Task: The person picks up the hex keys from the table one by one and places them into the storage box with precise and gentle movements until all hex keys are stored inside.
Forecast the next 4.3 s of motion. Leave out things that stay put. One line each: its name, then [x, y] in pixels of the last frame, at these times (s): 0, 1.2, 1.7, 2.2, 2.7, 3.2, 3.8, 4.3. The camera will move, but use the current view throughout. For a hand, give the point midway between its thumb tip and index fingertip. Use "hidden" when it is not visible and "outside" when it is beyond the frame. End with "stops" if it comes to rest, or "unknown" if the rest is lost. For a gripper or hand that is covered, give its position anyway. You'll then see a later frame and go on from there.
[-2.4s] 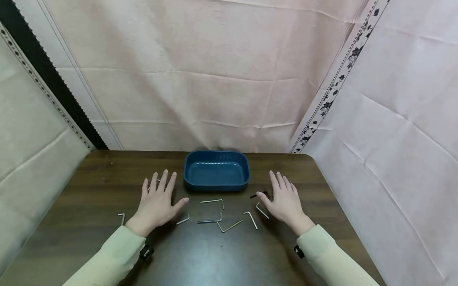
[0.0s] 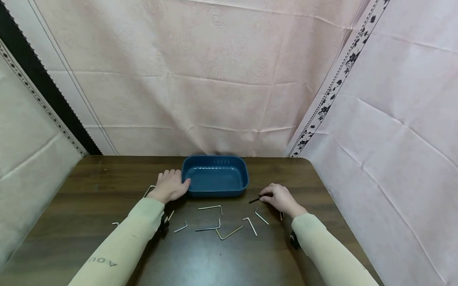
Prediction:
black hex key: [255, 199] [263, 192] [257, 176] [237, 175] [234, 176] [229, 180] [221, 191] [221, 191]
right hand: [259, 197] [268, 194] [263, 180] [242, 179] [239, 179] [235, 182] [231, 181] [255, 177]

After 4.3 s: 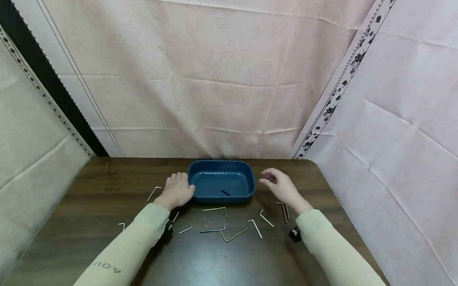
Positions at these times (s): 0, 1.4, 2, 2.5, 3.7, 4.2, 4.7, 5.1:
gold hex key: [288, 211] [287, 209] [286, 206] [281, 191] [236, 185] [234, 189] [238, 189] [238, 189]
right hand: [260, 178] [287, 200] [290, 199] [287, 186] [243, 178] [237, 178] [242, 173] [257, 178]

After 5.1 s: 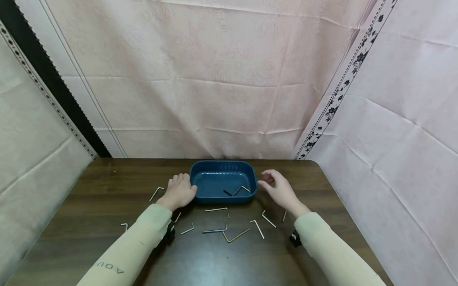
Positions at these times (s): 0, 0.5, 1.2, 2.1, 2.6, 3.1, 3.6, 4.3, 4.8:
gold hex key: [284, 215] [284, 215] [284, 215] [278, 208] [278, 201] [271, 181] [251, 175] [233, 177] [236, 188]
right hand: [259, 178] [278, 189] [279, 200] [281, 208] [280, 202] [271, 182] [251, 176] [234, 179] [233, 179]

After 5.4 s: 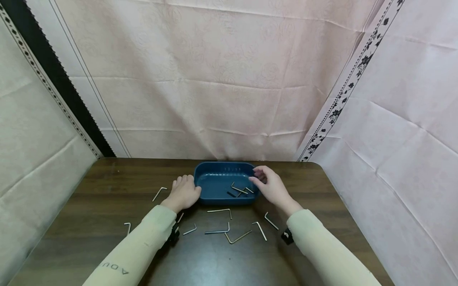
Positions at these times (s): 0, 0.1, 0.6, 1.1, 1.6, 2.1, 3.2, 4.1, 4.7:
silver hex key: [270, 221] [270, 221] [270, 221] [270, 221] [271, 221] [270, 212] [270, 188] [241, 185] [234, 193]
right hand: [250, 175] [253, 176] [265, 193] [266, 213] [267, 217] [270, 213] [270, 191] [242, 187] [238, 186]

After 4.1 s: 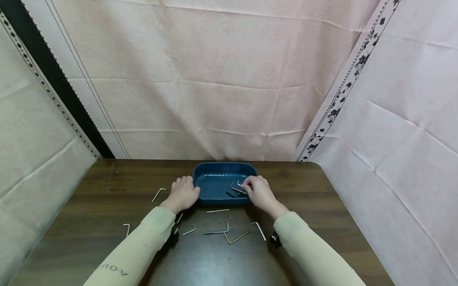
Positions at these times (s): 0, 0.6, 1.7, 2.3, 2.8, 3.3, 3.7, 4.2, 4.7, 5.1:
silver hex key: [240, 185] [233, 193] stops
silver hex key: [260, 230] [260, 230] [260, 230] [263, 226] [271, 221] [265, 218] [265, 202] [244, 177] [237, 176] [237, 177]
right hand: [241, 187] [237, 186] [255, 212] [258, 219] [268, 222] [267, 219] [266, 204] [245, 179] [238, 177] [238, 179]

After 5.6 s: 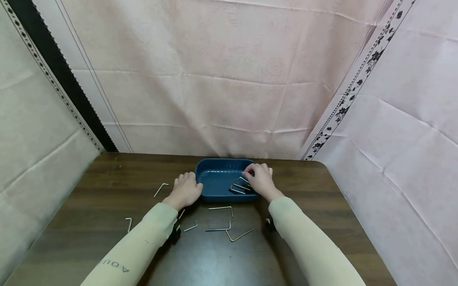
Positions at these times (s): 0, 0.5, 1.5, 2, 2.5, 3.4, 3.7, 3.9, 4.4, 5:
gold hex key: [239, 237] [239, 237] [239, 237] [238, 237] [238, 234] [244, 216] [248, 202] [248, 193] [246, 175] [234, 175]
right hand: [242, 173] [246, 184] [238, 227] [239, 232] [241, 231] [249, 218] [252, 204] [252, 196] [247, 179] [237, 178]

